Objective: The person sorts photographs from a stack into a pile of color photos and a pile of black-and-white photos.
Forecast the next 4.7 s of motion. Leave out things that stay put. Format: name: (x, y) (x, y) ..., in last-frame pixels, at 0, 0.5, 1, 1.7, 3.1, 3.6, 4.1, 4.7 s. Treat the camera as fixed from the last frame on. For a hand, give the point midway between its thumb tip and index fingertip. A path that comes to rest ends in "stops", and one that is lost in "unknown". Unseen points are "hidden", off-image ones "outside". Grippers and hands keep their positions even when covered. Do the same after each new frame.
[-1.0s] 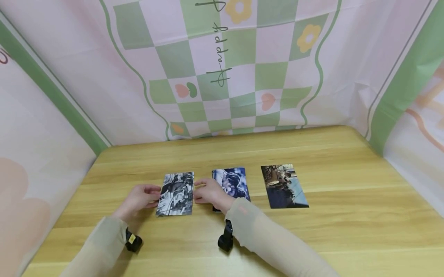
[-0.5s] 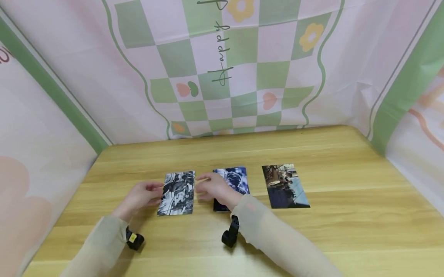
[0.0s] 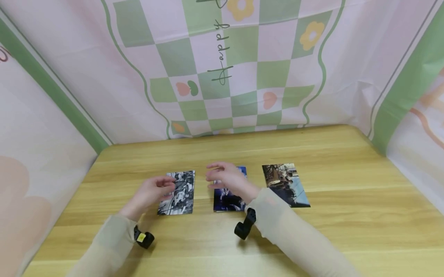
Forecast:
left hand: (184, 184) (199, 179) (217, 180) (222, 185) stops
right hand: (216, 170) (234, 166) (250, 167) (259, 175) (260, 179) (259, 179) stops

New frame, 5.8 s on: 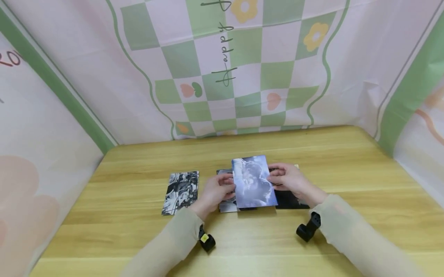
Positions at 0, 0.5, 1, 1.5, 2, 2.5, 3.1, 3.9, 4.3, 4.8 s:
blue-toned color photo: (254, 182) (277, 179) (289, 183) (291, 186) stops
left hand: (244, 181) (266, 180) (277, 184) (279, 186) (279, 185) (278, 184) (272, 182) (247, 179) (236, 180) (229, 183)
right hand: (275, 172) (297, 171) (310, 177) (311, 179) (313, 180) (312, 177) (299, 170) (275, 168) (266, 172) (263, 176)

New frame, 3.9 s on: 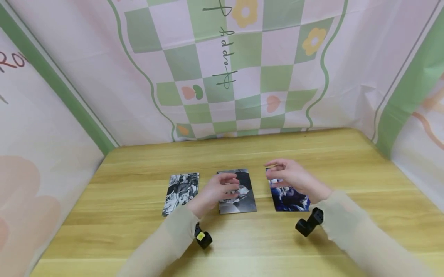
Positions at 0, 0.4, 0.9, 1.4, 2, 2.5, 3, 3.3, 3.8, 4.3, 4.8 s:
black-and-white close-up photo of a couple: (237, 192) (237, 192) (237, 192) (237, 192) (237, 192) (237, 191) (237, 189) (239, 190) (237, 188) (226, 189) (208, 189)
left hand: (247, 180) (236, 181) (229, 184) (227, 186) (227, 187) (227, 187) (227, 186) (228, 187) (228, 187) (219, 186) (201, 186)
right hand: (274, 169) (266, 173) (262, 177) (261, 181) (260, 182) (260, 182) (261, 180) (261, 179) (260, 179) (251, 180) (233, 179)

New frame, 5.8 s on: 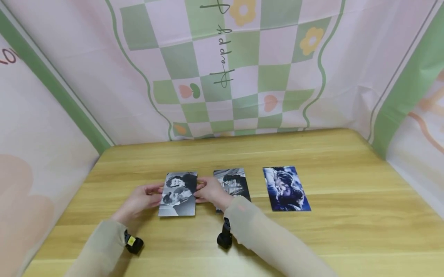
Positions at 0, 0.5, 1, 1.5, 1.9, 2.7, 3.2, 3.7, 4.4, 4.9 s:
left hand: (173, 192) (171, 193) (171, 193) (170, 193) (170, 189) (189, 181) (207, 178) (221, 182) (224, 188) (222, 189)
right hand: (204, 187) (202, 188) (202, 189) (201, 188) (202, 185) (219, 169) (236, 166) (251, 171) (258, 178) (257, 178)

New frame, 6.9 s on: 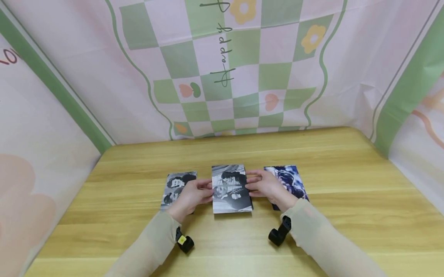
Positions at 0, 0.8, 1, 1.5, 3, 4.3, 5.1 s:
black-and-white photo of people with striped background: (231, 189) (215, 190) (209, 189) (192, 190) (178, 192) stops
left hand: (223, 186) (208, 189) (203, 188) (187, 188) (172, 191) (172, 189) (188, 181)
right hand: (255, 179) (240, 181) (235, 180) (219, 179) (204, 184) (205, 182) (219, 168)

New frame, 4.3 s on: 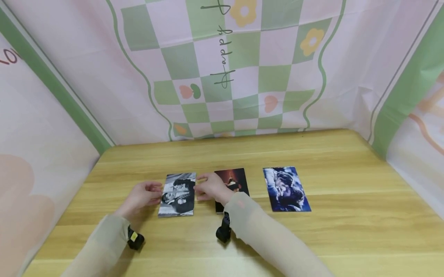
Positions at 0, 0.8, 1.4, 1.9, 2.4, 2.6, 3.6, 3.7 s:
left hand: (171, 190) (188, 182) (213, 179) (223, 183) (224, 184) stops
right hand: (204, 183) (218, 169) (238, 165) (251, 168) (257, 173) stops

